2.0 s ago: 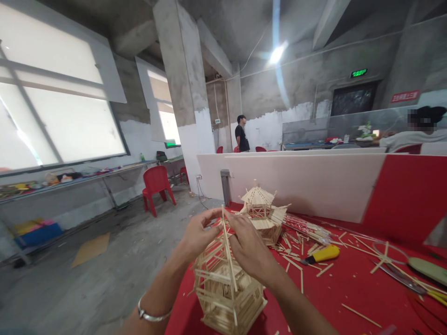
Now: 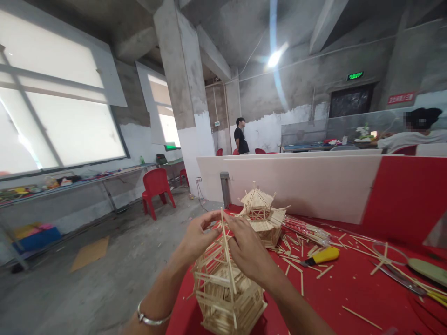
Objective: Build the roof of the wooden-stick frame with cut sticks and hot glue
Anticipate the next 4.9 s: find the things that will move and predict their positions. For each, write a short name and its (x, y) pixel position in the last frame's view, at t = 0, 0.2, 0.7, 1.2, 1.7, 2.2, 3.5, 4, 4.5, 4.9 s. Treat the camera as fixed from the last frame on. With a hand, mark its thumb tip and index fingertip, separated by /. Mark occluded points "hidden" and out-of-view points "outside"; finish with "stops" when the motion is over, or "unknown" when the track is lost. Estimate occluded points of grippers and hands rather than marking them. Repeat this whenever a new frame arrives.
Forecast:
hexagonal wooden-stick frame with open rafters: (229, 279) (229, 279) (229, 279) (229, 279) (228, 280) (228, 281) (226, 287) (224, 290) stops
left hand: (225, 228)/(228, 215) (226, 228)/(228, 215) (225, 228)/(228, 215) (225, 228)/(228, 216) (225, 228)/(228, 215) (224, 229)/(228, 215) (220, 234)/(228, 219) stops

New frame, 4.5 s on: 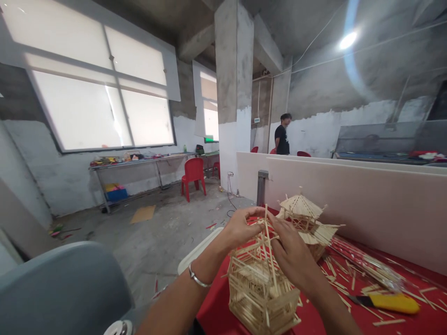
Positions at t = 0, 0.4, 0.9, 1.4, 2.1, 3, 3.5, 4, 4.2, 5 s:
hexagonal wooden-stick frame with open rafters: (262, 280) (262, 281) (262, 282) (263, 280) (263, 281) (262, 280) (263, 280) (269, 275) (270, 274) (258, 268)
left hand: (264, 228)/(275, 218) (262, 229)/(275, 217) (263, 229)/(274, 216) (265, 228)/(275, 216) (262, 228)/(274, 216) (266, 227)/(275, 216) (265, 227)/(274, 216) (259, 227)/(263, 211) (254, 238)/(256, 217) (224, 234)/(215, 223)
right hand: (276, 237)/(264, 213) (276, 238)/(263, 212) (276, 237)/(264, 213) (276, 237)/(264, 211) (276, 238)/(264, 212) (277, 238)/(264, 214) (277, 237)/(263, 212) (284, 232)/(272, 206) (289, 224)/(276, 207) (295, 234)/(285, 217)

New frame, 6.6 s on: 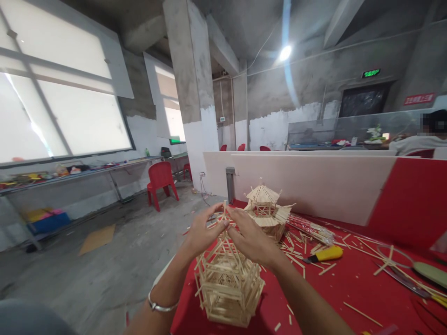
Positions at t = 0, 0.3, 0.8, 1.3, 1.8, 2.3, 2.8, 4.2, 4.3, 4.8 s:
right hand: (230, 226)/(223, 205) (230, 227)/(222, 206) (229, 226)/(221, 206) (229, 226)/(220, 207) (229, 226)/(220, 207) (235, 212)/(226, 204) (227, 206)/(229, 219) stops

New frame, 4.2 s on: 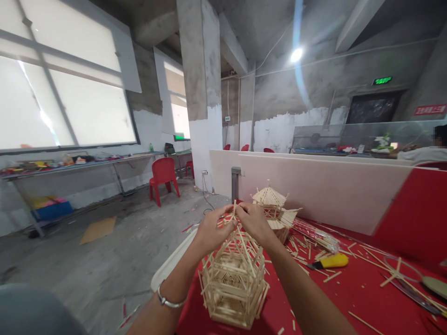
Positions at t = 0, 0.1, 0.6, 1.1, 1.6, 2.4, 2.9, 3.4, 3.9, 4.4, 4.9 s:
left hand: (236, 222)/(238, 207) (236, 222)/(238, 207) (236, 222)/(238, 207) (236, 221)/(239, 207) (236, 221)/(239, 207) (236, 222)/(239, 208) (236, 222)/(239, 209) (233, 211)/(235, 206) (238, 201)/(245, 205) (234, 199)/(245, 205) (233, 198)/(244, 206)

